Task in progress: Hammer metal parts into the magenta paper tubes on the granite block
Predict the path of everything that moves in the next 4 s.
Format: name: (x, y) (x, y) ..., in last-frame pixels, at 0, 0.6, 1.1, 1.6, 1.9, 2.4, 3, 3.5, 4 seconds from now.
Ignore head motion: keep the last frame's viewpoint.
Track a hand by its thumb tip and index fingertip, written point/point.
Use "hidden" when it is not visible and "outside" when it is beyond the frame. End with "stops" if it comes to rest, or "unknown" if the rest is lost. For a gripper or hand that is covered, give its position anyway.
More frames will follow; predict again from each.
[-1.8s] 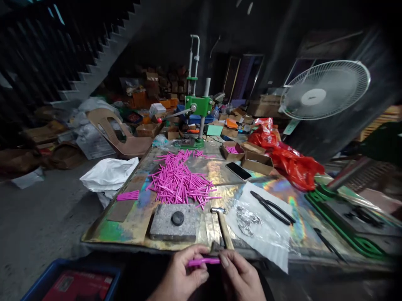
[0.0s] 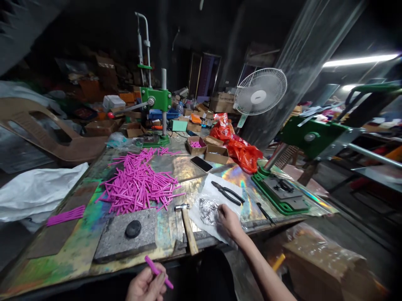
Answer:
magenta paper tube: hidden (168, 272) (163, 276) (154, 271) stops
small metal part: hidden (192, 244) (171, 270) (172, 278) (170, 280) stops
right hand: (219, 211)/(217, 213) (194, 239)/(198, 247) (171, 269)/(179, 280) (171, 272)/(179, 286) (169, 278)/(177, 292) (172, 278)/(175, 296) (172, 278)/(174, 296) (170, 276)/(173, 294) (168, 274)/(171, 294)

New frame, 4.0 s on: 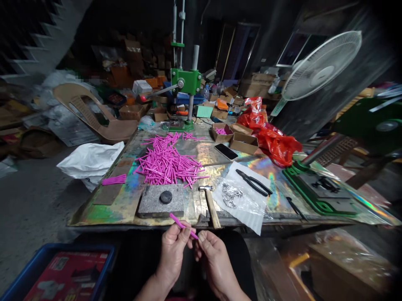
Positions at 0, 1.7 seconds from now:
magenta paper tube: (184, 227) (156, 194)
left hand: (191, 228)/(191, 230) (161, 196)/(163, 196)
right hand: (198, 232)/(199, 247) (212, 225)/(213, 233)

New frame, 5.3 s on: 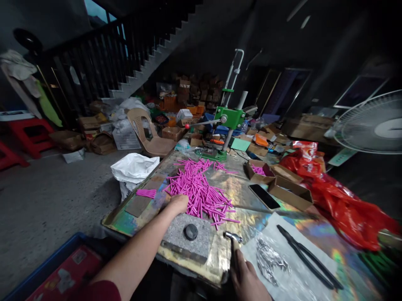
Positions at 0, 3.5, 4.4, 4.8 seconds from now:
wooden-handled hammer: (236, 254) (241, 263) stops
small metal part: hidden (273, 267) outside outside
left hand: (193, 200)/(191, 198) (221, 279)/(216, 283) (225, 277)/(222, 279) (228, 282)/(224, 284)
right hand: (238, 265)/(235, 249) (271, 273)/(266, 272) outside outside

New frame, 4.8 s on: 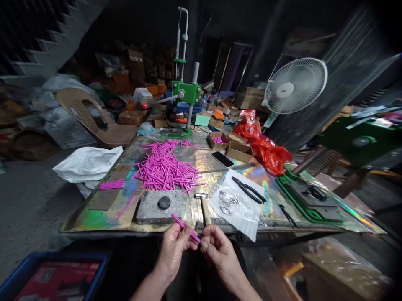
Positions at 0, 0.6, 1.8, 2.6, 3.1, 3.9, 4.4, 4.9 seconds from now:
magenta paper tube: (186, 228) (183, 228) (152, 199) (162, 198) (163, 200) (163, 201) (164, 201) (151, 198)
wooden-handled hammer: (205, 212) (205, 212) (205, 214) (205, 212) (202, 202) (190, 196) (200, 198) (206, 200)
left hand: (193, 227)/(193, 230) (190, 225)/(188, 228) (158, 199)/(158, 202) (163, 202)/(166, 206) (165, 202)/(168, 209) (164, 203)/(168, 209) (165, 202)/(169, 208) (155, 200)/(158, 204)
right hand: (203, 241)/(204, 239) (199, 235)/(201, 232) (202, 236)/(202, 241) (206, 224)/(208, 216) (201, 219)/(201, 215) (202, 218)/(192, 193) unknown

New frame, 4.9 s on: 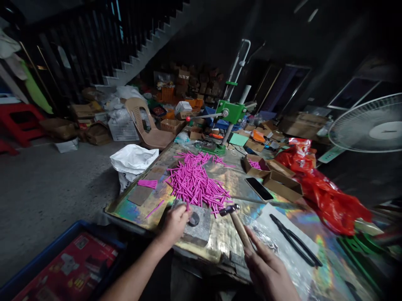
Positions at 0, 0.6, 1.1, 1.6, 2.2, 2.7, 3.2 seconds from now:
magenta paper tube: (187, 208) (157, 205) hidden hidden (160, 207) stops
wooden-handled hammer: (241, 231) (234, 240) (233, 240) (235, 242) (237, 245) stops
left hand: (188, 210)/(190, 216) (154, 209)/(154, 211) (176, 192)/(178, 194) (171, 192)/(172, 197) (208, 256)/(205, 255) (226, 259)/(220, 258) (226, 260)/(219, 261)
right hand: (248, 246)/(245, 232) (236, 248)/(238, 240) (237, 251)/(236, 243) unknown

